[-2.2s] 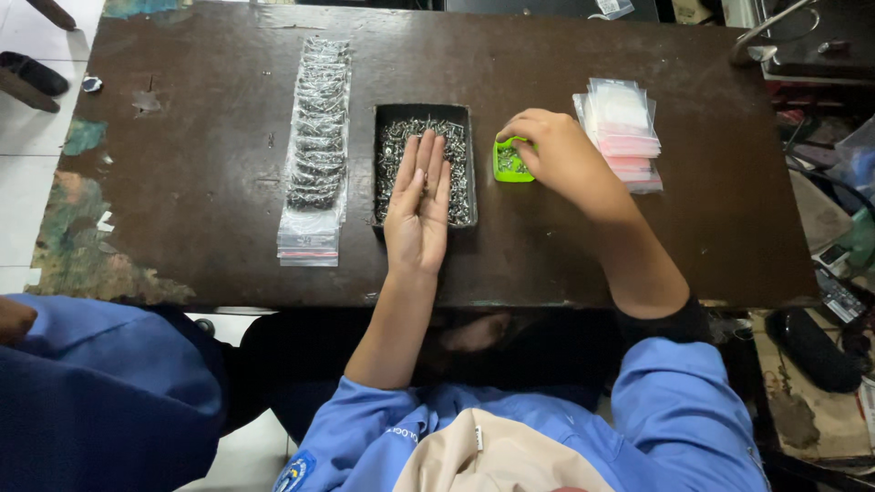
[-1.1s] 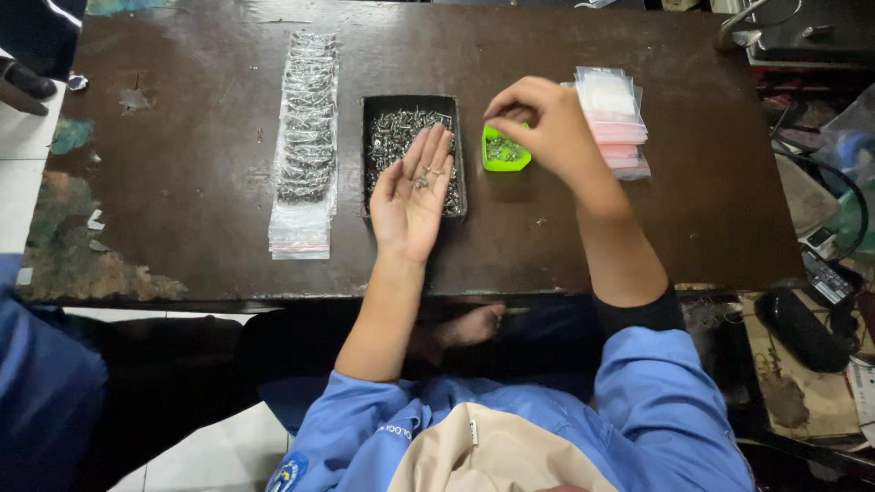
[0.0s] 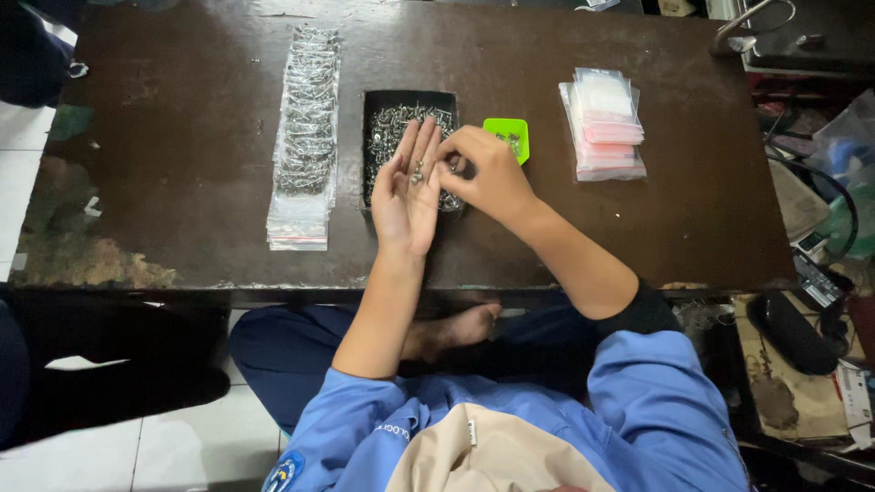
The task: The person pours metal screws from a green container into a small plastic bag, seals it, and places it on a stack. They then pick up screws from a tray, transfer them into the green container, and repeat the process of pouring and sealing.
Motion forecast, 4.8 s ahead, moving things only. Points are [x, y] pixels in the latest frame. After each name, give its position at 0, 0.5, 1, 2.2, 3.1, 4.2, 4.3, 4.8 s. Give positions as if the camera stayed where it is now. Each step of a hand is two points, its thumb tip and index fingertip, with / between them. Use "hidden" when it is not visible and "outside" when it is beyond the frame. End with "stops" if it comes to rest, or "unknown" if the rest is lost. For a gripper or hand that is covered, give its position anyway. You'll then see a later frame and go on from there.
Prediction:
small clear zip bag: hidden hidden hidden [474, 140] [475, 112] [481, 114] [479, 118] [483, 137]
left hand: [400, 156]/[416, 122] [402, 153]/[402, 121] [444, 159]/[423, 122] [469, 126]/[474, 123] [483, 143]/[472, 142] [480, 155]/[474, 154] [479, 159]/[474, 157] [488, 165]/[473, 169]
right hand: [438, 163]/[439, 159] [523, 119]/[515, 119] [627, 106]/[617, 92] [608, 94]/[606, 95] [482, 125]/[489, 134] [472, 147]/[487, 143] [473, 147]/[488, 143] [479, 157]/[491, 154]

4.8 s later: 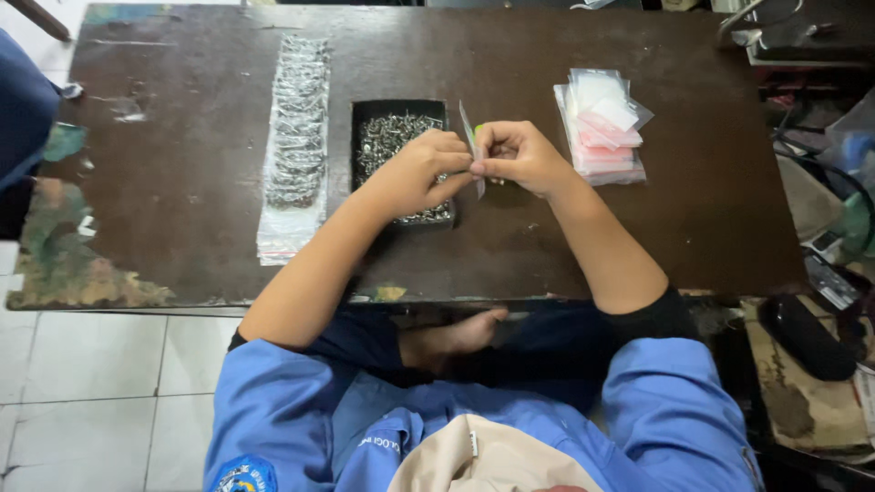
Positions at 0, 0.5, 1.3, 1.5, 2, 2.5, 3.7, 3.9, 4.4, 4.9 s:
small green plastic container: [494, 152] [494, 152] [494, 152] [494, 152] [494, 152] [494, 152] [511, 101] [521, 73] [512, 89] [505, 95]
small clear zip bag: [472, 148] [477, 136] [462, 151] [463, 152] [465, 147] [456, 138] [441, 118] [449, 130] [463, 151] [460, 148]
left hand: [476, 177]/[462, 181] [470, 156]/[462, 164] [485, 174]/[476, 98] [484, 174]/[479, 104] [474, 168]/[472, 102] [466, 158]/[468, 91] [464, 134]/[439, 78] [467, 143]/[458, 94] [480, 164]/[480, 116] [478, 162]/[476, 111]
right hand: [468, 168]/[481, 164] [480, 148]/[489, 145] [473, 139]/[492, 123] [477, 136]/[489, 117] [478, 137]/[486, 123] [467, 144]/[463, 137] [515, 133]/[513, 77] [520, 109]/[559, 20] [515, 123]/[569, 33] [509, 129]/[535, 59]

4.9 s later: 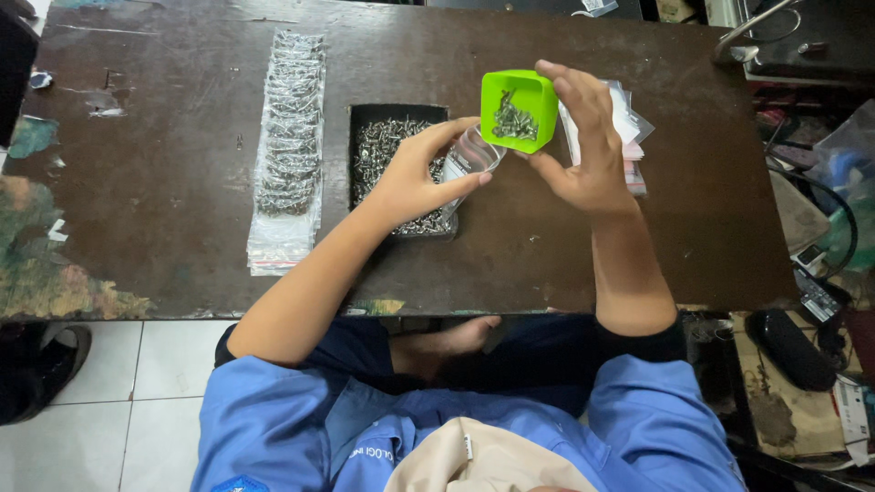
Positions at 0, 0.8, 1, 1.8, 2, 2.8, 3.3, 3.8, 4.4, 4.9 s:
small green plastic container: [518, 111] [523, 105] [519, 106] [532, 91] [520, 93] [499, 102] [519, 87] [547, 82] [540, 86] [526, 98]
left hand: [487, 178]/[486, 124] [486, 174]/[484, 121] [487, 174]/[483, 123] [480, 163]/[476, 113] [475, 163]/[480, 117] [479, 162]/[475, 111] [479, 163]/[477, 112] [487, 176]/[487, 124] stops
right hand: [520, 145]/[556, 77] [514, 141]/[562, 87] [511, 143]/[558, 92] [528, 124]/[558, 76] [517, 127]/[546, 78] [517, 117]/[548, 60] [548, 99]/[532, 82] [579, 93]/[560, 76] [565, 102]/[565, 64] [548, 117]/[552, 79]

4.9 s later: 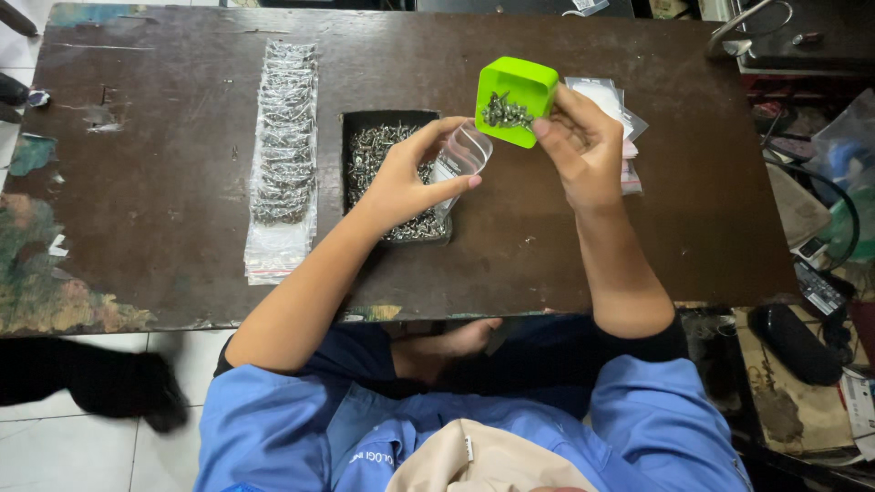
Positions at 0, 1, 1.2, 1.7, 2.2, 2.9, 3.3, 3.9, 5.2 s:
small green plastic container: [515, 101] [488, 105] [486, 94] [493, 97] [495, 104] [500, 98] [496, 101] [498, 99] [510, 88]
small clear zip bag: [459, 160] [451, 155] [452, 150] [454, 154] [456, 154] [459, 156] [460, 157] [458, 147] [454, 129]
left hand: [478, 182]/[473, 127] [476, 177]/[463, 112] [473, 174]/[459, 110] [472, 180]/[459, 116] [474, 183]/[462, 116] [475, 184]/[463, 121] [475, 182]/[466, 119] [470, 176]/[462, 115] [472, 156]/[461, 98]
right hand: [537, 120]/[540, 82] [508, 133]/[516, 84] [503, 122]/[510, 70] [515, 121]/[519, 73] [513, 128]/[517, 79] [517, 121]/[522, 70] [514, 122]/[519, 69] [511, 128]/[519, 72] [533, 86]/[530, 58]

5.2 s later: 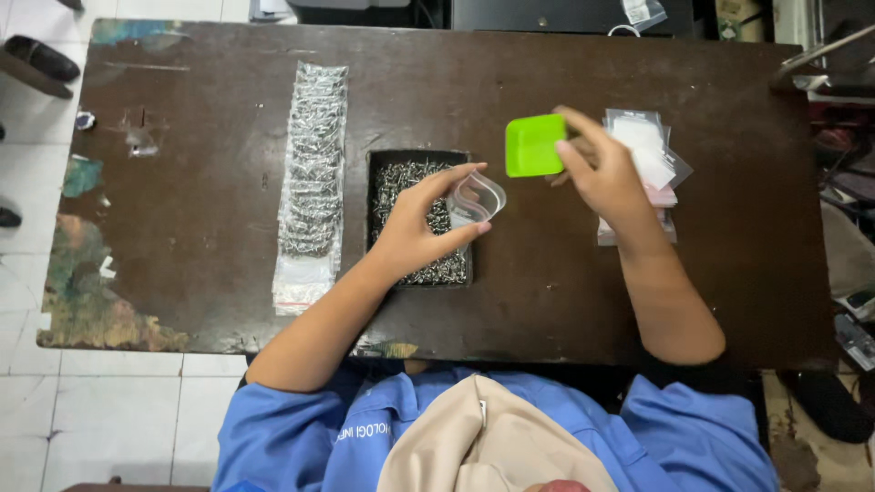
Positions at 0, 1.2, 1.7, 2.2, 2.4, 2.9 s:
small green plastic container: [536, 146] [503, 175] stops
small clear zip bag: [472, 202] [473, 202] [459, 212] [461, 229] [464, 234] [464, 257]
left hand: [489, 231]/[481, 170] [474, 212]/[478, 170] [471, 208]/[467, 199] [464, 220]/[456, 220] [465, 225]/[456, 225] [485, 248]/[467, 238]
right hand: [560, 150]/[559, 116] [494, 201]/[490, 198] [486, 204]/[488, 201] [485, 223]/[497, 235] [486, 232]/[505, 246] [478, 248]/[496, 259]

